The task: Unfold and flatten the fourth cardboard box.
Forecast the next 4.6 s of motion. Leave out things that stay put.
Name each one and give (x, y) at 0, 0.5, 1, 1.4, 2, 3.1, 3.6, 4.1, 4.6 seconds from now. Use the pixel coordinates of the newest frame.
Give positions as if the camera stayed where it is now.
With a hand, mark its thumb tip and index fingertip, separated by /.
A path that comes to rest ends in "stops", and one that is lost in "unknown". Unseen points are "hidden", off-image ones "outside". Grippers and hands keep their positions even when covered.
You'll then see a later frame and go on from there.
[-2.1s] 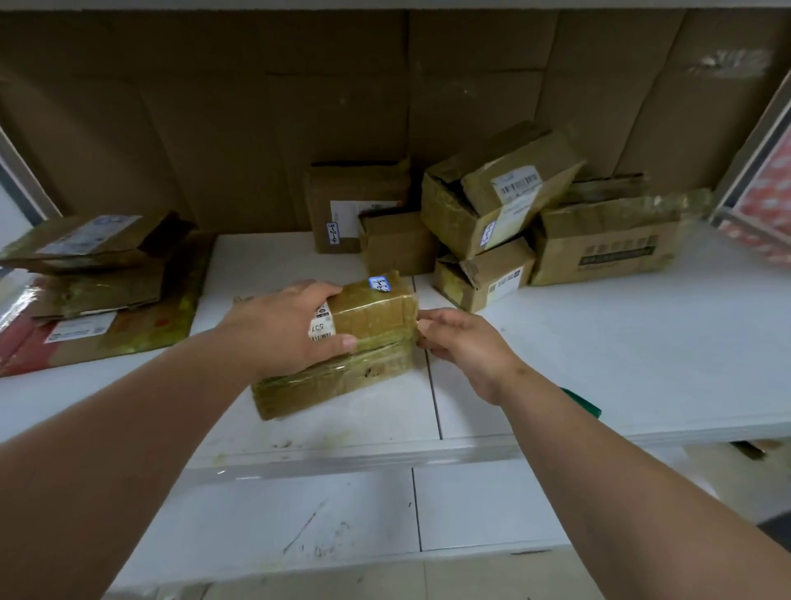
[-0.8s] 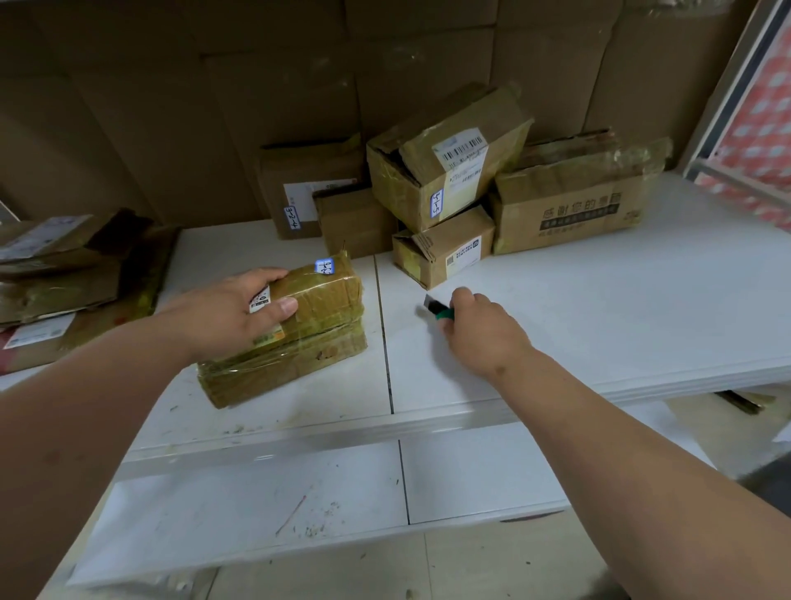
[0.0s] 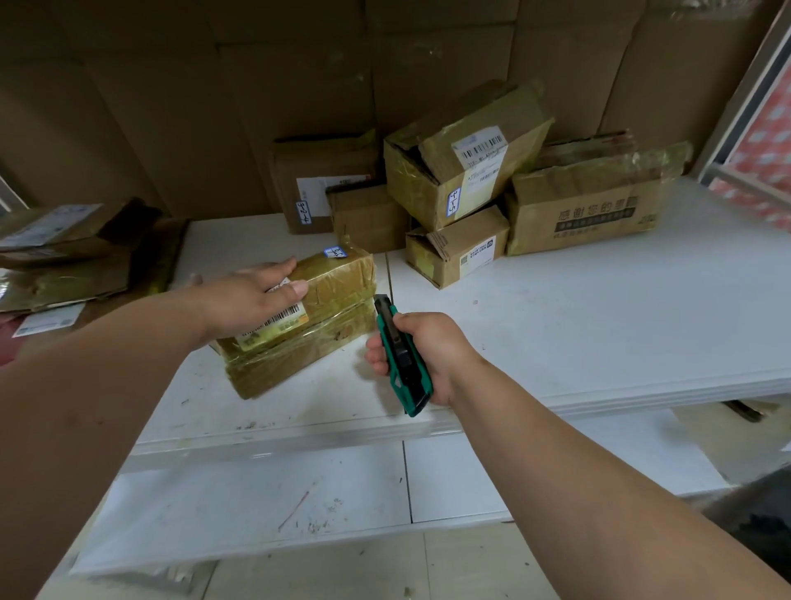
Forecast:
small taped cardboard box labeled 3-3-6: (297, 319) (298, 318) (294, 317) (295, 318) (294, 316) (268, 302) (273, 306) stops
green utility knife: (403, 355) (373, 357) (351, 363) (345, 365) (278, 431) (288, 453) (333, 417) (326, 391) (330, 425)
left hand: (306, 276)/(295, 258) (311, 277)/(303, 257) (312, 277)/(303, 257) (315, 277)/(304, 257) (310, 282)/(301, 256) (267, 332)/(275, 266) (277, 325)/(278, 264) stops
right hand: (398, 321)/(373, 332) (382, 335)/(361, 334) (369, 341)/(350, 338) (363, 338)/(342, 338) (298, 379)/(284, 385) (291, 398)/(278, 418) (336, 372)/(326, 388) (331, 353)/(314, 363) (322, 380)/(311, 401)

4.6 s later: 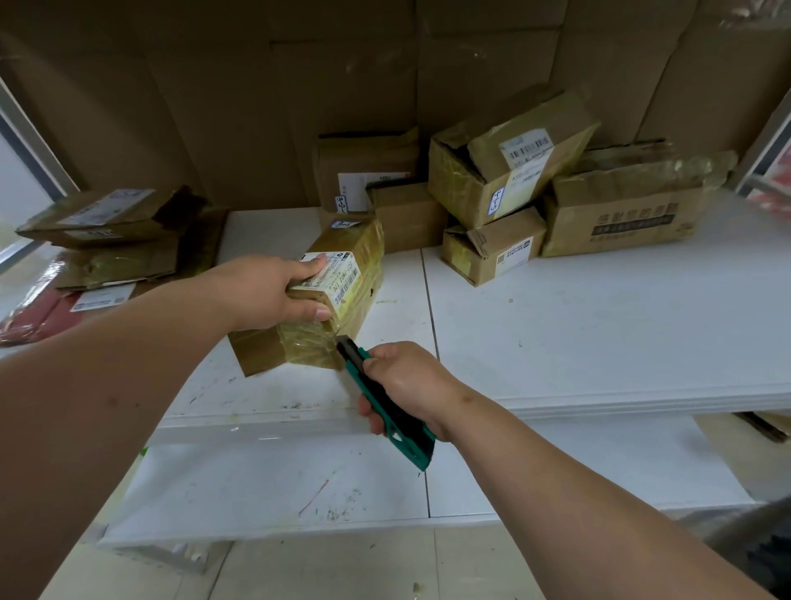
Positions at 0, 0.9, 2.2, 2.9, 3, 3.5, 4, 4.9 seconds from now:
small taped cardboard box labeled 3-3-6: (324, 293) (336, 304) (336, 305) (300, 292) (308, 291) (314, 290) (306, 296) (278, 283)
green utility knife: (387, 405) (425, 349) (406, 417) (455, 339) (451, 335) (413, 325) stops
left hand: (331, 311)/(329, 254) (362, 303)/(352, 255) (367, 302)/(357, 256) (314, 326)/(344, 269) (328, 335)/(340, 271) (321, 336)/(329, 280) (272, 331)/(298, 278) (265, 317)/(252, 267)
right hand: (368, 365)/(357, 384) (411, 337)/(403, 306) (410, 377)/(404, 387) (443, 336)/(436, 319) (436, 339)/(425, 320) (385, 317)/(384, 276) (341, 283)/(362, 220) (323, 280)/(335, 248)

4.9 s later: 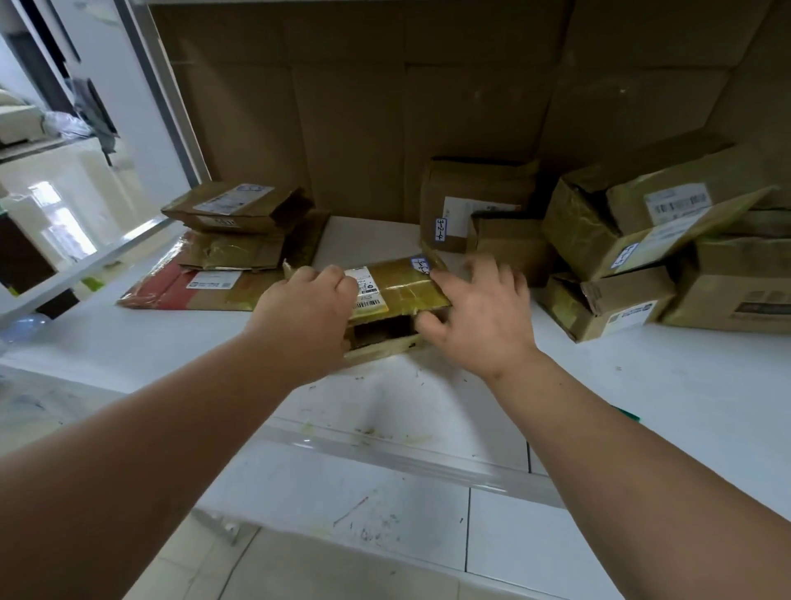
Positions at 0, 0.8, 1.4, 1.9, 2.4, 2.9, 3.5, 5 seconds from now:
small taped cardboard box labeled 3-3-6: (377, 303) (390, 311) (408, 328) (424, 304) (429, 295) (413, 314) (394, 328) (389, 352)
left hand: (359, 335)/(355, 283) (367, 276)/(343, 301) (403, 282)/(380, 284) (401, 257)/(358, 234) (373, 303)/(366, 237) (332, 313)/(364, 293) (312, 334)/(348, 322) (362, 372)/(358, 332)
right hand: (423, 310)/(437, 277) (399, 306)/(465, 276) (488, 302)/(479, 299) (502, 297)/(498, 295) (506, 296)/(498, 289) (489, 352)/(485, 309) (463, 337)/(461, 336) (417, 387)/(460, 337)

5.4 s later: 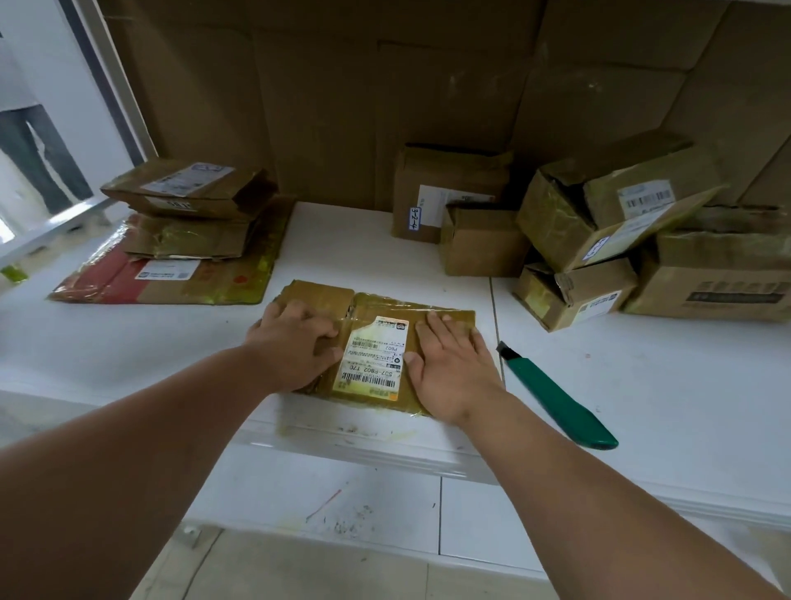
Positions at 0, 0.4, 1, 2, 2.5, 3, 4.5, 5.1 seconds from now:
small taped cardboard box labeled 3-3-6: (368, 349) (367, 362) (376, 365) (371, 359) (372, 361) (369, 371) (298, 189) (259, 229)
left hand: (341, 347)/(336, 327) (357, 340)/(343, 301) (363, 332)/(360, 294) (363, 366)/(343, 313) (365, 381)/(343, 315) (356, 380)/(351, 322) (183, 217)/(141, 145) (163, 247)/(152, 209)
right hand: (407, 349)/(418, 320) (373, 349)/(393, 310) (366, 345)/(389, 303) (366, 355)/(383, 316) (397, 332)/(410, 301) (409, 363)/(447, 332) (290, 199)/(295, 197) (182, 253)/(221, 201)

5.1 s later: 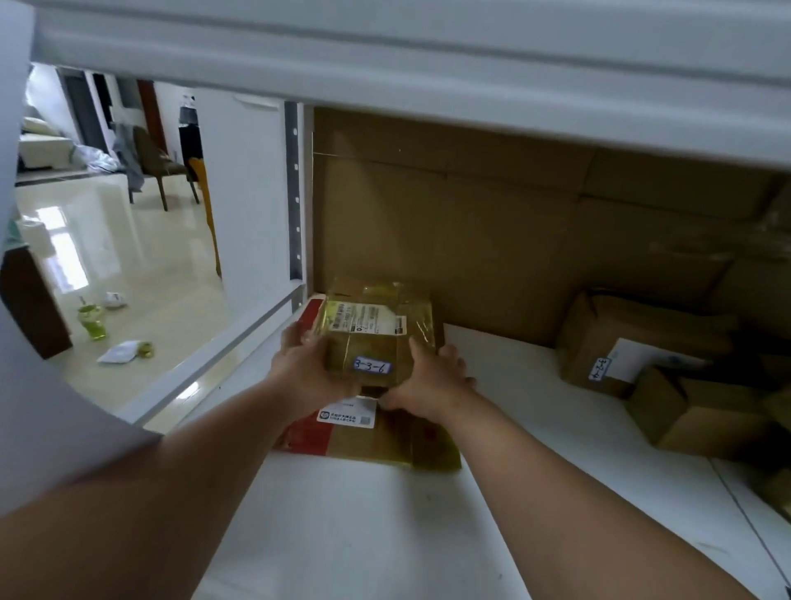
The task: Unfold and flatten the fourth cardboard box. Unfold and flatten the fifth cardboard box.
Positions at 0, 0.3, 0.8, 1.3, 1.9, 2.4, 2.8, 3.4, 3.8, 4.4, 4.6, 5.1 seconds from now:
small taped cardboard box labeled 3-3-6: (374, 334) (373, 339) (373, 347) (373, 338) (365, 331) (346, 317) stops
larger taped cardboard box labeled 3-1-5: (780, 406) (780, 406) (780, 406) (780, 406) (780, 406) (780, 406) (780, 406) outside (784, 378) (700, 385) (681, 399) (587, 442)
left hand: (357, 387)/(339, 337) (353, 387)/(341, 335) (372, 432)/(337, 355) (364, 405)/(331, 344) (427, 398)/(386, 331) (636, 444)/(577, 366) outside/(737, 382) outside outside outside outside/(773, 385) (591, 456)/(617, 443)
right hand: (378, 398)/(410, 337) (382, 398)/(401, 362) (374, 432)/(405, 368) (393, 403)/(404, 365) (429, 407)/(445, 358) (717, 463)/(702, 416) outside outside outside outside outside outside

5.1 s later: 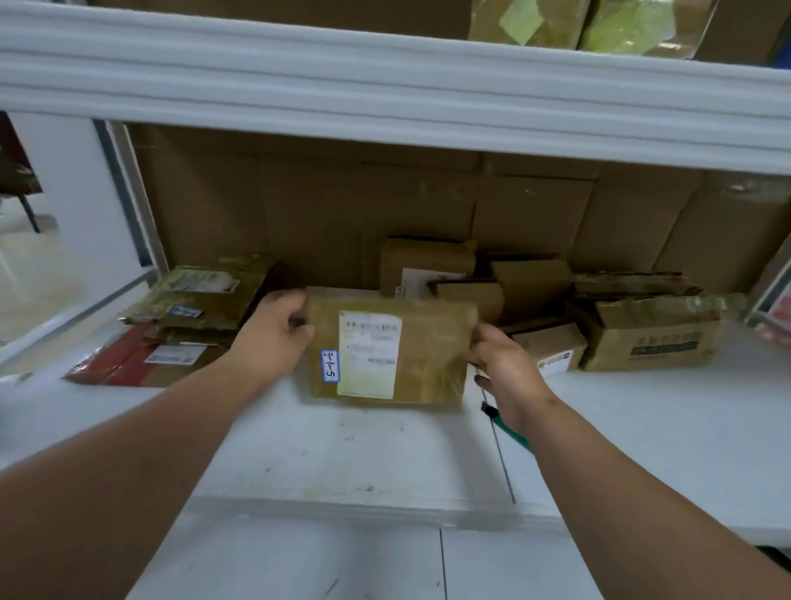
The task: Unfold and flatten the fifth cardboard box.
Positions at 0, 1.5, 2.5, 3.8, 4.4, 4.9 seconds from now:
larger taped cardboard box labeled 3-1-5: (389, 350) (376, 362) (379, 358) (395, 336) (383, 373) (366, 374)
left hand: (310, 330)/(323, 317) (355, 377)/(327, 302) (323, 381)/(321, 301) (314, 327)/(316, 320) (365, 347)/(368, 318) (443, 371)/(448, 326)
right hand: (466, 349)/(453, 327) (411, 376)/(437, 338) (451, 337)/(457, 331) (469, 334)/(466, 350) (479, 355)/(470, 361) (509, 422)/(520, 417)

